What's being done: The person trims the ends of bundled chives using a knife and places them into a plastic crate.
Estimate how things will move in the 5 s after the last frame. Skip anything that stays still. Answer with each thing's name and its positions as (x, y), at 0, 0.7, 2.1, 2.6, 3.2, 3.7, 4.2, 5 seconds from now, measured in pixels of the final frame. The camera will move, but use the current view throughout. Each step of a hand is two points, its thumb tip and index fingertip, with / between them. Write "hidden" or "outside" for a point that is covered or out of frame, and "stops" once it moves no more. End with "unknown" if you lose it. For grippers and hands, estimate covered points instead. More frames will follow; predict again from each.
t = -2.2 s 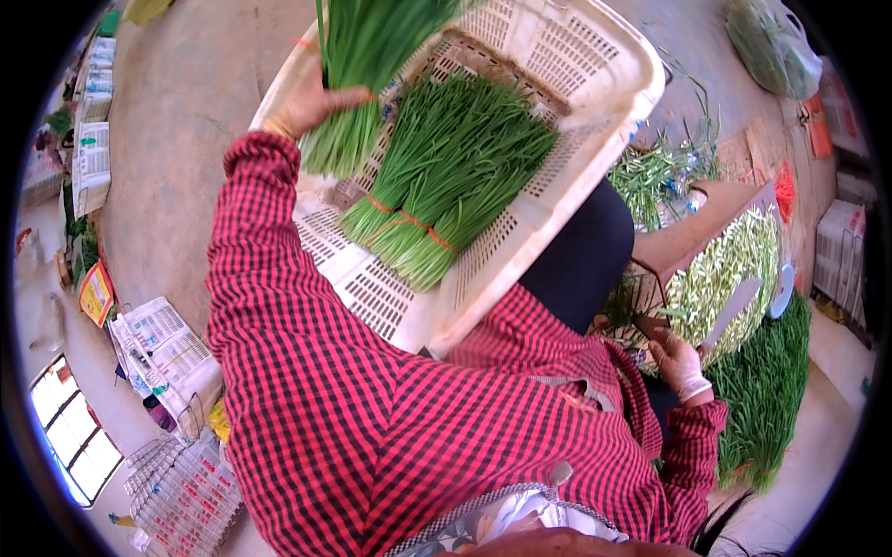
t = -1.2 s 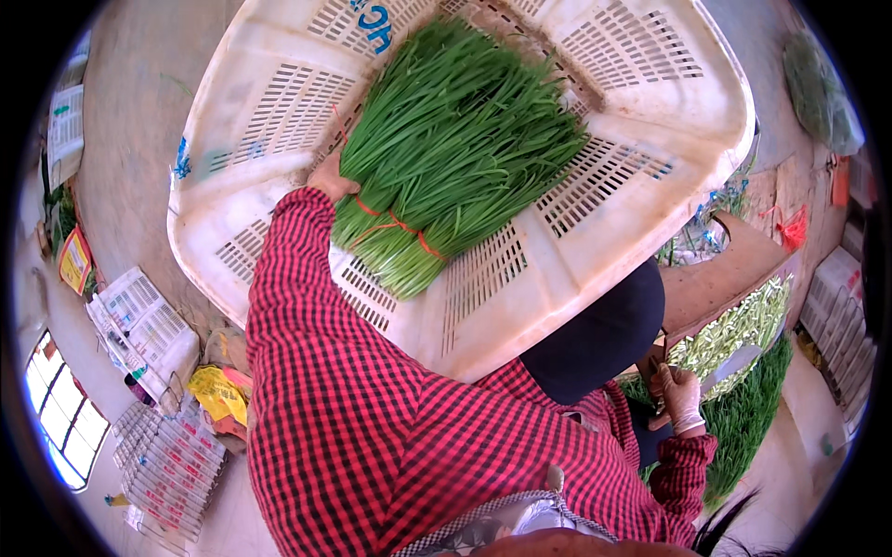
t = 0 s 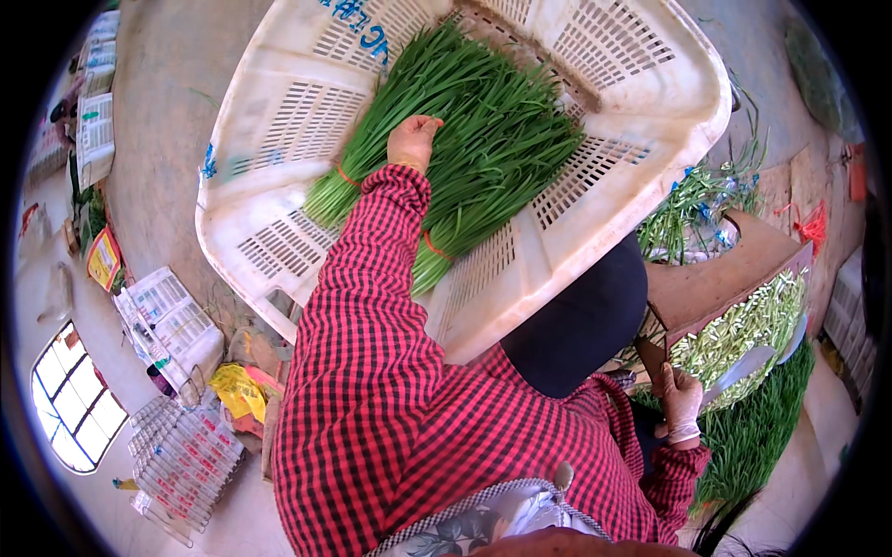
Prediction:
chive bundle tied with red band: hidden hidden (582, 469) (688, 497) (795, 442) (710, 296) (702, 277) (699, 287)
knife with wooden handle: (732, 376) (732, 376) (732, 376) (726, 346) (722, 326) (724, 385) (722, 378) (713, 361)
left hand: (433, 120)/(437, 122) (618, 394)/(656, 367) (668, 429)/(679, 410) (754, 478)/(753, 456) (769, 430)/(818, 433) (701, 344)/(755, 310) (704, 338)/(734, 308) (704, 334)/(725, 312)
right hand: (665, 365)/(659, 381) (666, 456)/(663, 449) (580, 490)/(580, 489) (657, 520)/(693, 498) (689, 349)/(697, 345) (684, 412)/(693, 402) (684, 407)/(688, 406) (683, 386)/(681, 381)

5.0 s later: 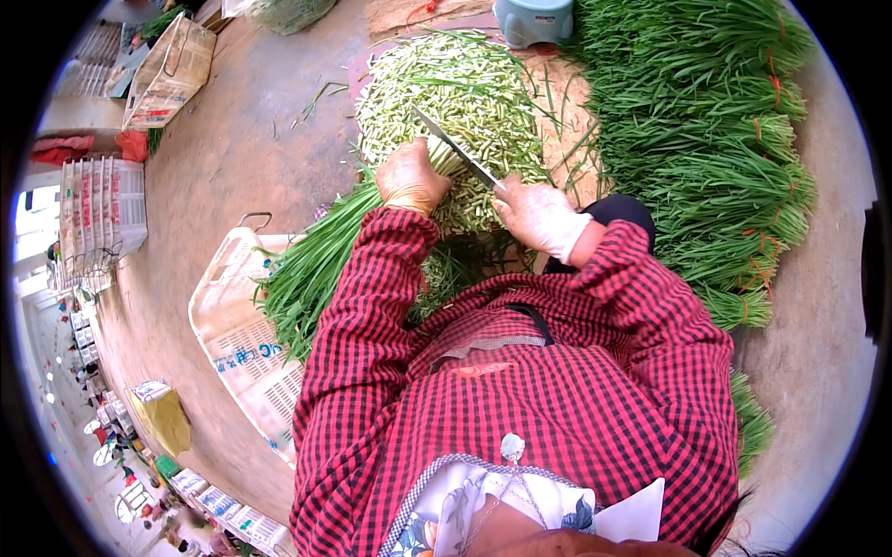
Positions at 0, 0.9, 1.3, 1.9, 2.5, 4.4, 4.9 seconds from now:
chive bundle tied with red band: (360, 226) (438, 184) (383, 266) (312, 290) (289, 331) (397, 233) (371, 226)
knife with wooden handle: (471, 163) (442, 221) (420, 267) stops
left hand: (443, 181)/(421, 158) (428, 294)/(415, 243) (358, 239)/(384, 212) (279, 292)/(289, 253) (242, 324)/(244, 286) (357, 239)/(374, 211) (312, 227)/(323, 200)
right hand: (500, 201)/(513, 194) (466, 210)/(439, 202) (425, 308)/(410, 290) (429, 333)/(428, 317) (588, 207)/(588, 188) (450, 284)/(439, 228) (400, 141)/(401, 115)

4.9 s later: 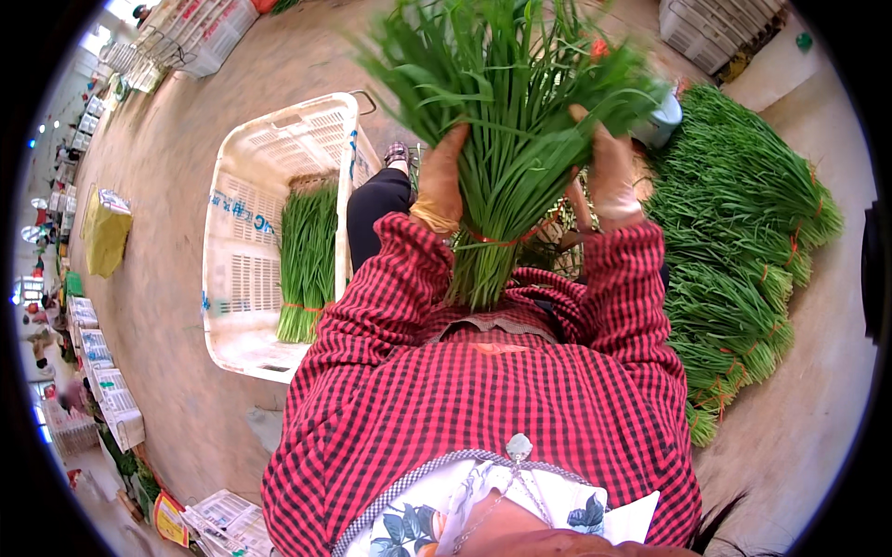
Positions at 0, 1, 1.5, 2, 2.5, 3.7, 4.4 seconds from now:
chive bundle tied with red band: (505, 153) (517, 153) (500, 174) (514, 174) (508, 180) (420, 181) (404, 180)
left hand: (463, 121)/(474, 116) (488, 132)/(487, 121) (439, 125)/(456, 116) (439, 128)/(456, 125) (492, 215)/(485, 206) (390, 155)/(415, 143) (383, 157)/(394, 147)
right hand: (579, 112)/(579, 102) (561, 114)/(586, 92) (657, 161)/(645, 146) (546, 210)/(515, 201) (536, 211)/(524, 196) (487, 229)/(489, 206) (466, 255)/(479, 253)

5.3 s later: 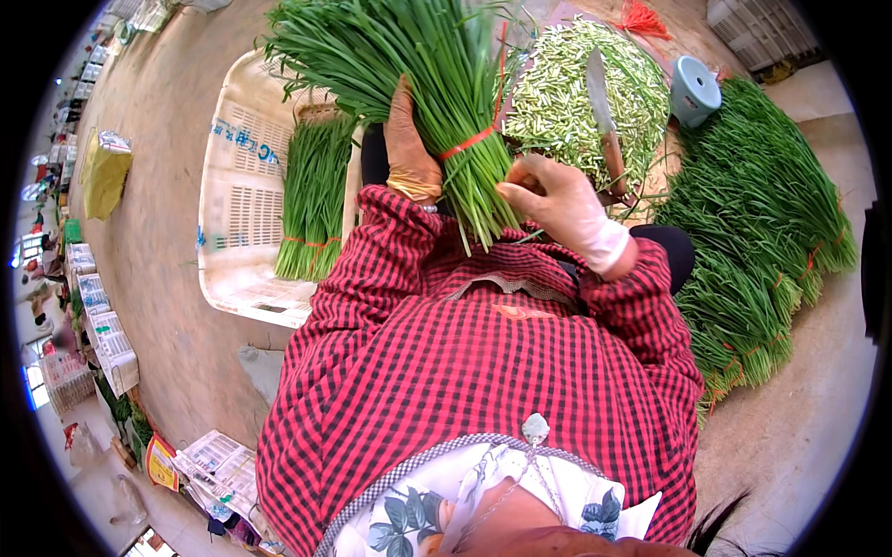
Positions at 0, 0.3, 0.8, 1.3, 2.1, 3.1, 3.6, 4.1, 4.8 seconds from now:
chive bundle tied with red band: (439, 111) (446, 112) (416, 106) (440, 116) (422, 112) (502, 131) (481, 126) (441, 121) (397, 113)
loose chive stalk: hidden hidden hidden hidden hidden hidden hidden (502, 187) (527, 236)
left hand: (399, 82)/(423, 70) (406, 81)/(428, 69) (373, 82)/(402, 66) (400, 83)/(427, 68) (381, 87)/(408, 71) (464, 105)/(540, 126) (439, 100)/(510, 106) (393, 96)/(468, 93) (337, 103)/(412, 77)
right hand: (511, 189)/(517, 188) (506, 185)/(512, 194) (522, 192)/(530, 185) (506, 200)/(514, 205) (524, 201)/(527, 193) (526, 187)/(508, 166) (504, 185)/(509, 167) (525, 204)/(527, 192) (569, 280)/(574, 278)

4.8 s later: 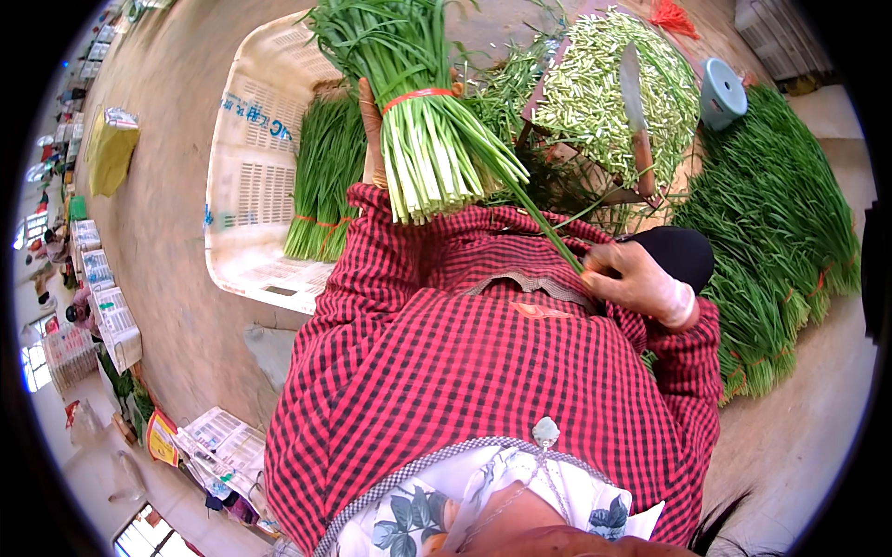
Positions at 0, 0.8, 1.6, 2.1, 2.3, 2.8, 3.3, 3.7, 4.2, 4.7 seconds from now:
chive bundle tied with red band: (415, 95) (537, 119) (506, 62) (419, 77) (390, 158) (350, 198) (339, 118) (561, 6) outside (267, 40)
left hand: (351, 82)/(432, 58) (538, 153)/(493, 84) (492, 98)/(508, 76) (354, 187)/(352, 124) (378, 208)/(377, 170) (381, 258)/(368, 210) (317, 133)/(322, 54) (242, 163)/(229, 161) (314, 219)/(312, 227) (333, 228)/(328, 239)
right hand: (587, 278)/(592, 276) (536, 165)/(497, 147) (531, 152)/(509, 109) (513, 93)/(488, 83) (523, 101)/(505, 104) (561, 170)/(556, 150) (388, 116)/outside (576, 18)/outside outside (238, 22)/(178, 52)

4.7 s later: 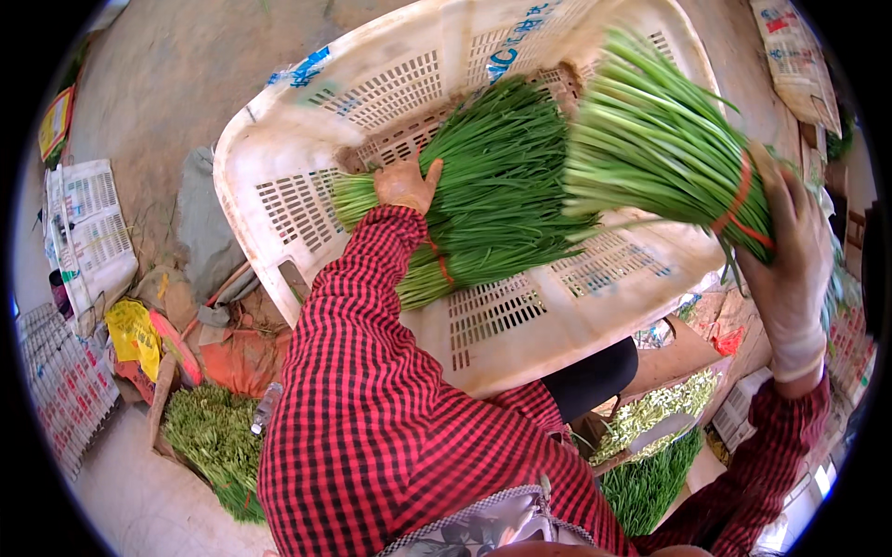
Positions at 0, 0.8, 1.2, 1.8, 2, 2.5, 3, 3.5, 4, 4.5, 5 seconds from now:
chive bundle tied with red band: (704, 174) (472, 181) (472, 183) (472, 183) (472, 183) hidden hidden hidden hidden hidden hidden
chive bundle tied with red band: hidden hidden hidden hidden hidden (668, 393) (668, 393) (668, 393) (664, 392) (661, 385) (701, 413)
left hand: (439, 166)/(413, 155) (411, 152)/(402, 146) (480, 145)/(465, 109) (566, 248)/(566, 216) (576, 304)/(573, 273) (552, 207)/(559, 175) (512, 237)/(507, 214) (525, 256)/(520, 234) (515, 267)/(507, 247) (503, 271)/(494, 250) (678, 373)/(696, 360)
right hand: (747, 236)/(760, 157) (648, 278)/(651, 270) (648, 262)/(649, 258) (650, 264)/(654, 252) (658, 349)/(662, 336) (600, 423)/(600, 416) (589, 405)/(587, 399) (587, 447)/(589, 447) (671, 422)/(662, 426) (672, 420)/(658, 423) (701, 445)/(704, 451)

